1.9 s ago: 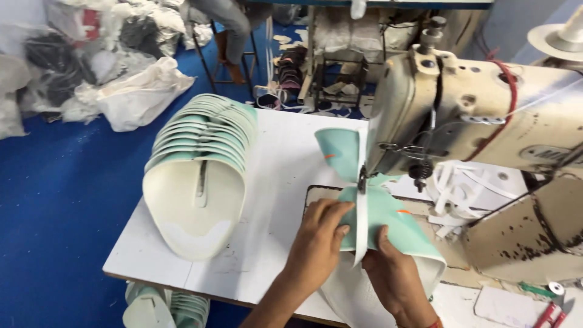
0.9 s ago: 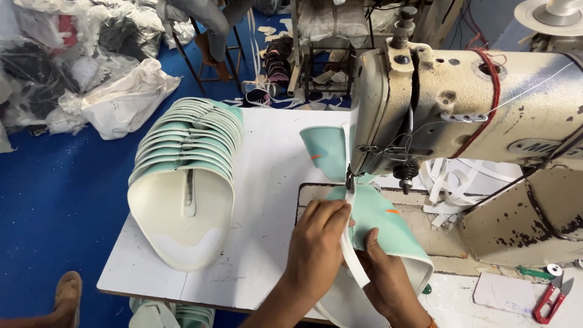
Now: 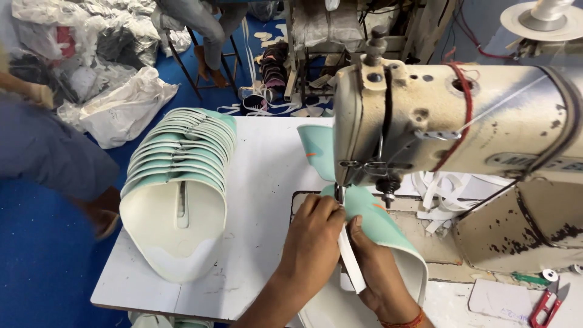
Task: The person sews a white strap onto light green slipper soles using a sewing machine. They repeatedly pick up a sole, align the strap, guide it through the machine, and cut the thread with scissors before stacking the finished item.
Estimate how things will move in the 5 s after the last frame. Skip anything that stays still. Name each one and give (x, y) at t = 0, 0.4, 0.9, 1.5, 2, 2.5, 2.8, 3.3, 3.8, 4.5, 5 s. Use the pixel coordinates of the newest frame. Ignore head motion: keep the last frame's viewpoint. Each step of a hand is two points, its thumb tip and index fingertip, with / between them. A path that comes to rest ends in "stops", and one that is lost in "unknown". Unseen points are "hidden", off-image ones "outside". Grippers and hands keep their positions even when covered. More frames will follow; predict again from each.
light green shoe upper: (320, 149) (320, 149) (320, 149) (320, 149) (295, 182) (285, 185) (282, 182) (282, 173) stops
light green shoe upper: (369, 239) (369, 239) (366, 230) (359, 236) (395, 225) (383, 219) (375, 222) (366, 220) (365, 223) (360, 224) (360, 221)
white strap: (347, 251) (343, 246) (343, 247) (343, 239) (375, 203) (369, 203) (362, 206) (369, 201) stops
left hand: (338, 228)/(342, 214) (329, 244)/(345, 215) (331, 237)/(343, 217) (322, 238)/(330, 211) (345, 211)/(349, 215) (344, 211)/(346, 219) (344, 209)/(344, 212) (337, 204)/(340, 206) (337, 204)/(339, 211) (336, 200)/(337, 205) (335, 197)/(336, 205)
right hand: (359, 217)/(341, 221) (367, 215)/(352, 212) (377, 221)/(354, 216) (419, 271)/(434, 255) (421, 186)/(440, 173) (378, 246)/(390, 217) (362, 247)/(381, 205) (349, 241)/(358, 198) (351, 244)/(358, 199) (342, 238)/(356, 192) (338, 237)/(354, 192)

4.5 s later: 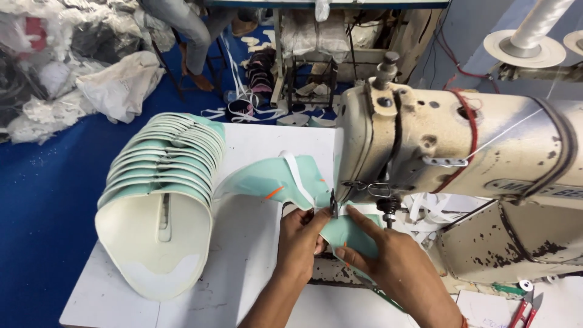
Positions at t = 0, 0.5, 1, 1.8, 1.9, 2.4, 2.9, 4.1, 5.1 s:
light green shoe upper: (276, 180) (274, 181) (270, 184) (245, 255) (242, 256) (239, 251) (259, 88) (261, 99) (261, 99)
light green shoe upper: (353, 234) (352, 231) (355, 226) (357, 207) (357, 207) (357, 207) (357, 207) (307, 186) (308, 190)
green thread snips: (383, 295) (383, 295) (383, 295) (379, 286) (374, 285) (326, 269) (349, 281) (350, 275) (350, 275)
left hand: (328, 210)/(329, 215) (327, 207)/(328, 215) (329, 217)/(329, 224) (312, 250)/(315, 242) (314, 249)/(313, 241) (298, 261)/(303, 255) (245, 172)/(226, 172) (322, 210)/(325, 222) (320, 207)/(321, 227)
right hand: (335, 251)/(349, 202) (332, 250)/(347, 202) (341, 250)/(351, 201) (390, 301)/(388, 281) (381, 297)/(376, 280) (330, 261)/(334, 277) (344, 269)/(357, 248) (368, 249)/(338, 212) (525, 260)/(574, 266)

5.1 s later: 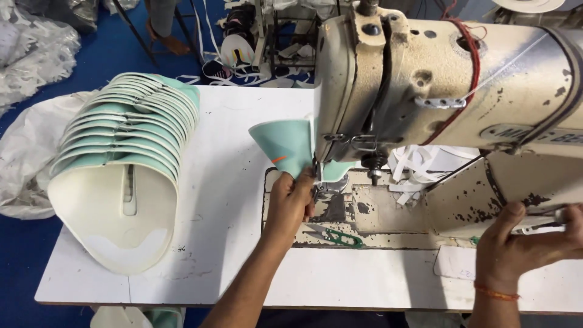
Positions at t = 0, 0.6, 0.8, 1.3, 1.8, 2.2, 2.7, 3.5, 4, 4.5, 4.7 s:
light green shoe upper: (113, 214) (140, 205) (142, 209) (310, 253) (331, 317) (344, 314) (355, 308) (326, 312) (333, 324) outside outside
left hand: (308, 169)/(309, 189) (195, 243)/(160, 206) (195, 236)/(163, 195) (334, 310)/(326, 275) (313, 295)/(309, 281) (320, 292)/(322, 268) (330, 276)/(327, 262) (336, 279)/(335, 269) (332, 290)/(338, 278) (345, 294)/(344, 287) (344, 294)/(345, 285)
right hand: (515, 211)/(563, 212) (336, 282)/(336, 272) (334, 278)/(335, 268) (354, 264)/(351, 233) outside/(366, 320) (360, 257)/(347, 244) (404, 166)/(401, 160) outside/(353, 320) (351, 288)/(357, 285) (359, 298)/(357, 276) (360, 293)/(358, 279)

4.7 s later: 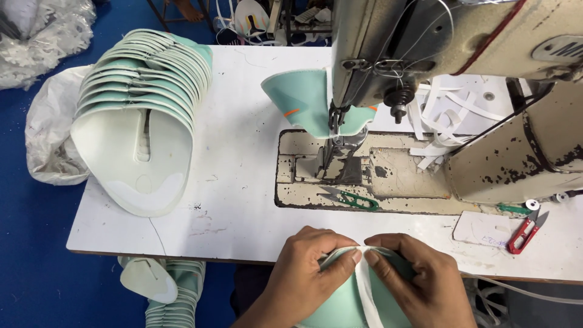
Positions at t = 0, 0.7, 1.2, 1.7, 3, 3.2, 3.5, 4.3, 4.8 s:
light green shoe upper: (355, 293) (329, 216) (334, 202) (336, 196) (345, 193) (349, 196) (348, 198) (355, 202) (352, 206)
white strap: (366, 292) (346, 227) (352, 201) (355, 197) (357, 195) (363, 198) (357, 194) (340, 198) (331, 194)
left hand: (358, 257)/(358, 249) (329, 179)/(327, 179) (330, 148)/(327, 150) (333, 149)/(329, 147) (339, 150)/(335, 142) (340, 151)/(336, 141) (340, 157)/(336, 145) (329, 183)/(338, 154) (322, 190)/(329, 167)
right hand: (373, 259)/(372, 246) (341, 179)/(362, 164) (341, 151)/(359, 144) (342, 144)/(362, 137) (570, 185)/outside outside (395, 240)/(377, 228) (354, 188)/(336, 178) (342, 195)/(331, 181)

